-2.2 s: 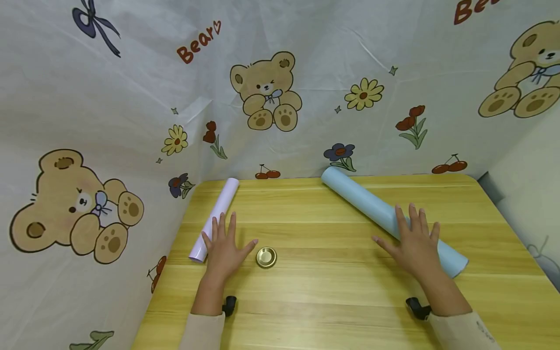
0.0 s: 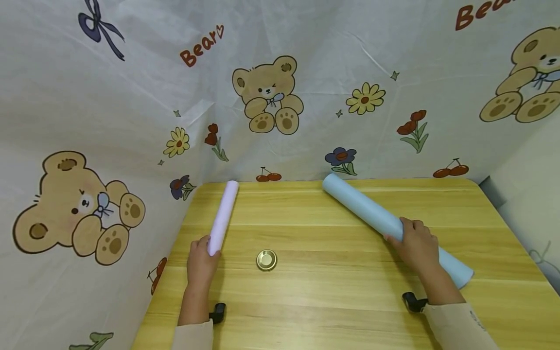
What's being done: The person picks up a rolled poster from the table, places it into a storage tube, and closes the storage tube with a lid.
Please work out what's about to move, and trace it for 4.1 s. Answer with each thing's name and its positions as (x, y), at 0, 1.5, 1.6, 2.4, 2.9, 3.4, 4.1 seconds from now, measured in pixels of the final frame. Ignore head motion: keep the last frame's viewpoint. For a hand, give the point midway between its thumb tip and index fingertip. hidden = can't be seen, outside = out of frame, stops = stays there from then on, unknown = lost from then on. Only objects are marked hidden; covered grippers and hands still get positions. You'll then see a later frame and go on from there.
pale purple rolled poster: (222, 218) (223, 214) (225, 212) (229, 208) (234, 209) (243, 210) (252, 218)
left hand: (215, 245) (199, 234) (197, 234) (188, 230) (192, 229) (199, 228) (205, 228)
right hand: (399, 228) (407, 227) (408, 228) (411, 228) (411, 228) (410, 230) (406, 231)

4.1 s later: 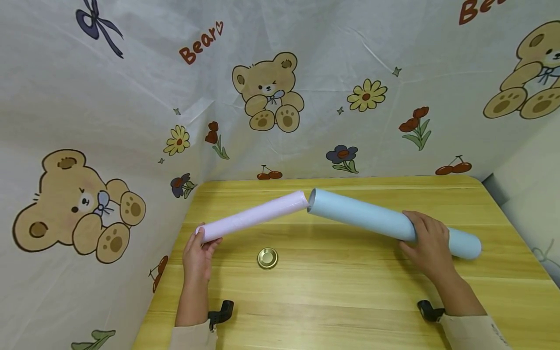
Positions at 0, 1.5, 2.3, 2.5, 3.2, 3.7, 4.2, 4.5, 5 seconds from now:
right hand: (408, 229) (408, 232) (404, 235) (404, 236) (402, 236) stops

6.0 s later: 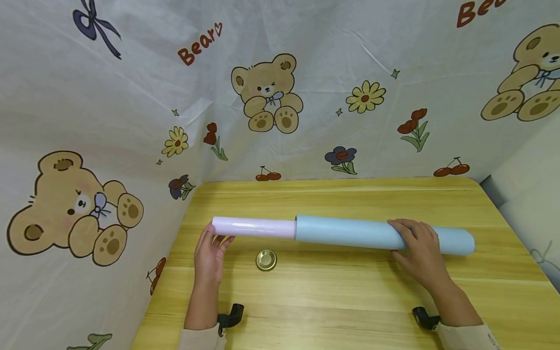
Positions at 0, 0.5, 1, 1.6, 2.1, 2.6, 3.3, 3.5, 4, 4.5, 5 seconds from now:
light blue storage tube: (385, 235) (384, 235) (382, 236) (380, 236) (378, 236) (377, 236) (373, 236) (372, 236) stops
left hand: (218, 223) (221, 223) (222, 222) (225, 222) (226, 222) (228, 222) (233, 224) (234, 224) (237, 227) (241, 228) (246, 228)
right hand: (396, 239) (394, 240) (392, 239) (391, 240) (390, 240) (388, 241) (385, 240) stops

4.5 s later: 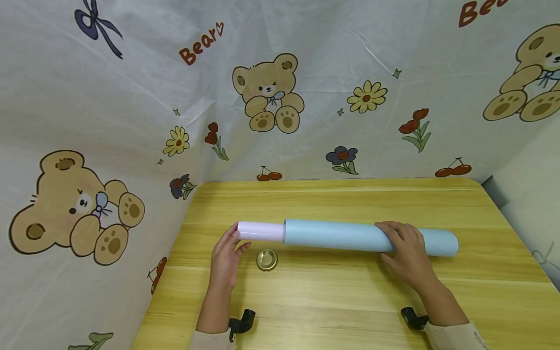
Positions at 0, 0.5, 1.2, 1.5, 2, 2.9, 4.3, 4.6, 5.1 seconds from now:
pale purple rolled poster: (262, 231) (263, 232) (265, 233) (266, 234) (268, 236) (272, 239) hidden hidden hidden
left hand: (242, 228) (246, 228) (251, 230) (254, 232) (259, 234) (270, 238) (282, 241) (282, 240) (270, 238)

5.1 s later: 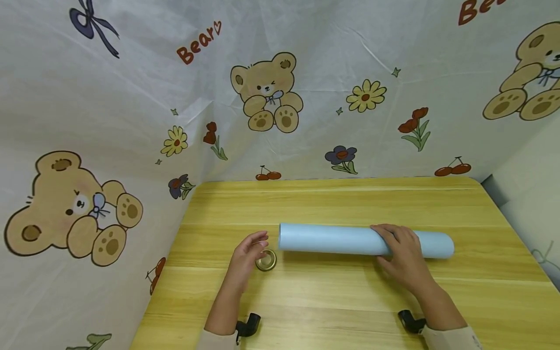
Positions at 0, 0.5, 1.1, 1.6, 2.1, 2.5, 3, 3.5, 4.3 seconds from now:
round gold metal lid: (267, 260) (267, 260) (266, 259) (265, 254) (265, 244) (265, 241) stops
left hand: (270, 238) (268, 250) (268, 259) (270, 258) (270, 246) (271, 242) (272, 242) (271, 239) (274, 236)

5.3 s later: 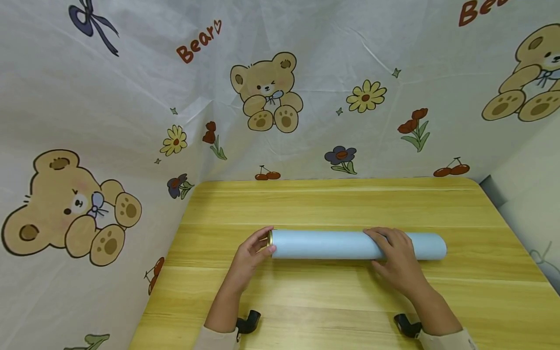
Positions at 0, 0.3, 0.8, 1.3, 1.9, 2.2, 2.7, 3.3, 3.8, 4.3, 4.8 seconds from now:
light blue storage tube: (360, 245) (357, 247) (355, 249) (352, 252) (346, 252) (345, 252) (340, 249) (330, 242) (320, 241) stops
left hand: (277, 239) (278, 240) (279, 242) (282, 241) (277, 241) (275, 241) (268, 235) (257, 233) (251, 232) (251, 234) unknown

